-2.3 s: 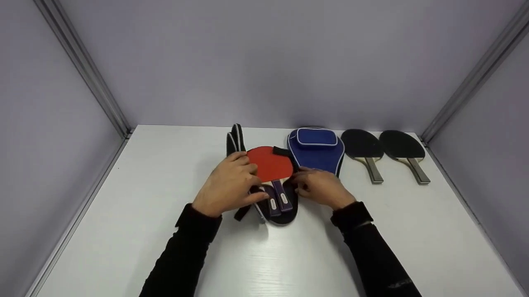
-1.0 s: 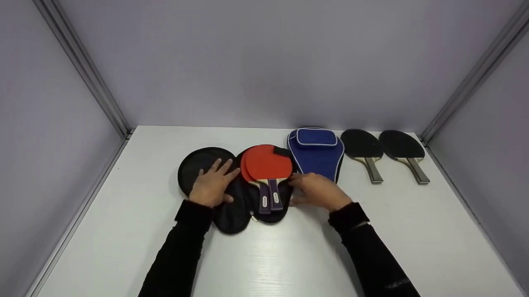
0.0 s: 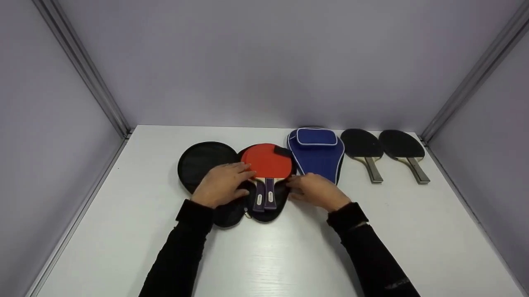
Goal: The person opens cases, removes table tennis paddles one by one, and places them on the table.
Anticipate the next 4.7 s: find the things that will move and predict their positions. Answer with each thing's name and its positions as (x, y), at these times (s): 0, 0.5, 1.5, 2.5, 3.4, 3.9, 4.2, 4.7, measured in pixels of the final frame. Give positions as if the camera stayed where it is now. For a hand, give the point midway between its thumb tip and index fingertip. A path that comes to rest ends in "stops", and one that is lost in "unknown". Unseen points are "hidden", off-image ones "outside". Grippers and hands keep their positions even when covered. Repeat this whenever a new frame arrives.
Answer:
red table tennis paddle: (269, 167) (269, 167) (268, 167) (259, 153) (244, 141) (216, 128) (199, 125) (169, 132)
left hand: (252, 182) (265, 196) (263, 198) (248, 161) (227, 146) (197, 137) (180, 136) (149, 144)
right hand: (289, 192) (288, 190) (290, 192) (283, 194) (277, 200) stops

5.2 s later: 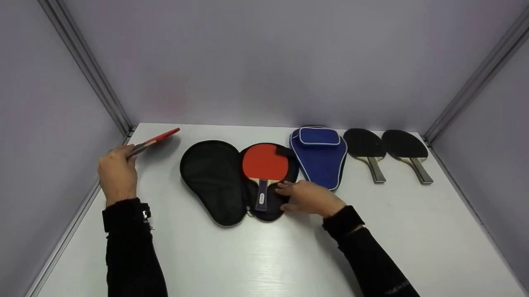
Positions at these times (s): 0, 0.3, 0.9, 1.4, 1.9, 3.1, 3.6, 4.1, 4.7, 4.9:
left hand: (137, 150) (137, 154) (144, 154) (153, 158) (157, 164) (212, 154) (238, 174) (256, 195) (266, 202) (267, 203)

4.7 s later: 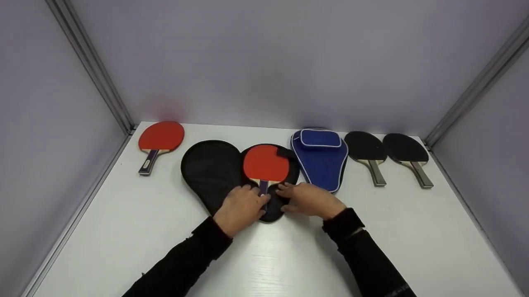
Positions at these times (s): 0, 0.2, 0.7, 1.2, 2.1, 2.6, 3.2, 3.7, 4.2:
black paddle case with white piping: (241, 179) (241, 179) (241, 179) (241, 179) (241, 179) (241, 180) (242, 184) (244, 188) (245, 194)
red table tennis paddle: (265, 169) (265, 169) (265, 168) (264, 163) (257, 156) (256, 151) (238, 136) (219, 129) (208, 132)
left hand: (266, 203) (267, 204) (267, 201) (264, 183) (249, 162) (244, 156) (225, 144) (205, 139) (196, 141)
right hand: (280, 200) (280, 200) (280, 200) (280, 200) (281, 200) (280, 200) (282, 205) (285, 210) (288, 217)

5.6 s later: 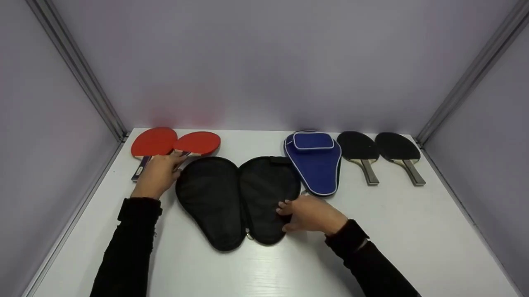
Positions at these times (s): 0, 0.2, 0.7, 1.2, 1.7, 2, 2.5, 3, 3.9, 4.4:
black paddle case with white piping: (239, 199) (239, 199) (239, 199) (239, 199) (239, 199) (240, 198) (244, 196) (249, 194) (246, 190) (245, 194)
left hand: (186, 163) (185, 167) (186, 173) (185, 168) (187, 167) (187, 163) (198, 149) (224, 155) (242, 156) (247, 163)
right hand: (282, 219) (282, 219) (282, 219) (282, 219) (282, 219) (282, 219) (282, 219) (282, 219) (284, 208) (287, 205)

